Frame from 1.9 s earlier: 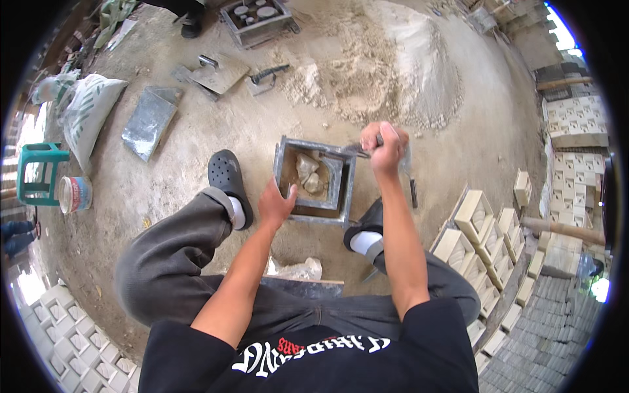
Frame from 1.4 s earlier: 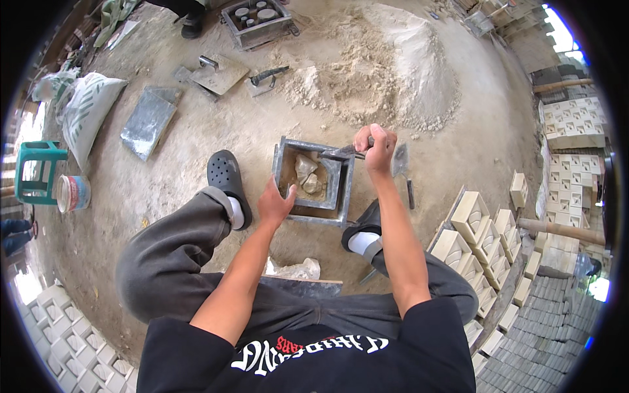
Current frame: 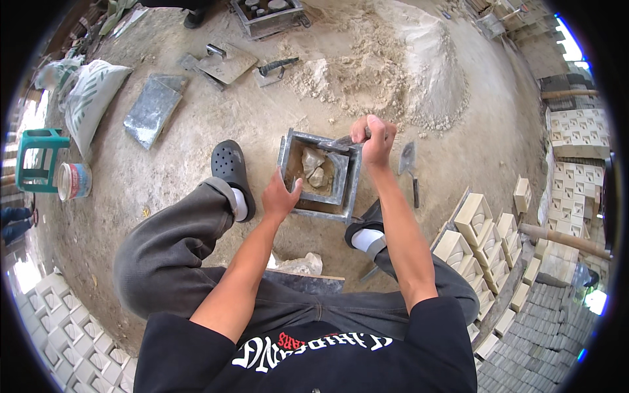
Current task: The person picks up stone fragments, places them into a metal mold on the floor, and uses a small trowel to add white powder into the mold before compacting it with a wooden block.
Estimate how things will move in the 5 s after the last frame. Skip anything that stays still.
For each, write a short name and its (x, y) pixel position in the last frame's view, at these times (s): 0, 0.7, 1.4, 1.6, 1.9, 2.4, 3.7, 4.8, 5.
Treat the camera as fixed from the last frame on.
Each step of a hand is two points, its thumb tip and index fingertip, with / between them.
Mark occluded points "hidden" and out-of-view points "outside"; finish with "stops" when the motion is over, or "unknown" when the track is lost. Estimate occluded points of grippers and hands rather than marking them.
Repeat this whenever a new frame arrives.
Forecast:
metal tamping tool with block head: (349, 140) (346, 139) (357, 149) (360, 150) (362, 146) (361, 146) (354, 144) (330, 146) (322, 145)
right hand: (370, 116)/(360, 138) (375, 110)/(364, 134) (390, 136)/(378, 153) (392, 140)/(379, 156) (392, 131)/(381, 149) (389, 133)/(379, 152) (374, 124)/(363, 144) (343, 127)/(340, 143) (334, 127)/(334, 143)

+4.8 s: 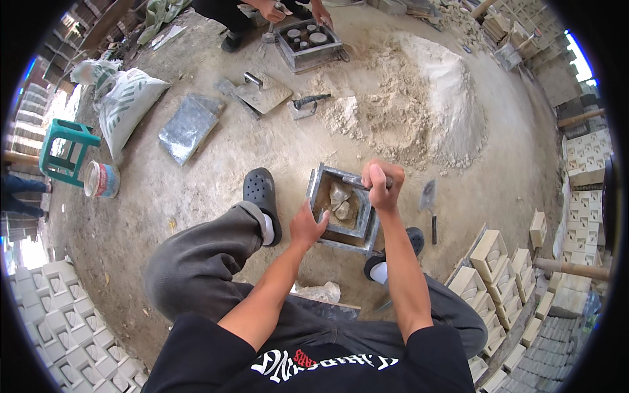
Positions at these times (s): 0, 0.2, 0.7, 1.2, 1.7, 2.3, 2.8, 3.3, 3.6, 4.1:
metal tamping tool with block head: (361, 184) (354, 182) (351, 179) (344, 173) (340, 173) (340, 176) (341, 177) (345, 178) (352, 174) (356, 178)
right hand: (374, 167)/(370, 182) (365, 167)/(364, 181) (367, 158)/(364, 178) (358, 157)/(355, 175) (353, 154)/(349, 171) (358, 158)/(354, 175) (361, 155)/(355, 173) (365, 154)/(359, 173) (374, 156)/(367, 176) (381, 155)/(372, 175)

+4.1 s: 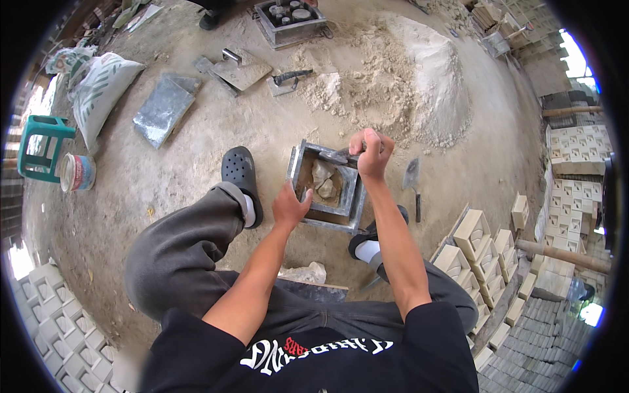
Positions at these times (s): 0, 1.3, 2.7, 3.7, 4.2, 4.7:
metal tamping tool with block head: (343, 154) (375, 164) (336, 155) (331, 170) (331, 166) (328, 163)
left hand: (310, 192)/(291, 181) (310, 192)/(292, 184) (304, 189)/(291, 180) (294, 181)/(293, 184) stops
right hand: (370, 131)/(360, 152) (399, 147)/(390, 164) (353, 133)/(345, 153) (356, 144)/(349, 155) stops

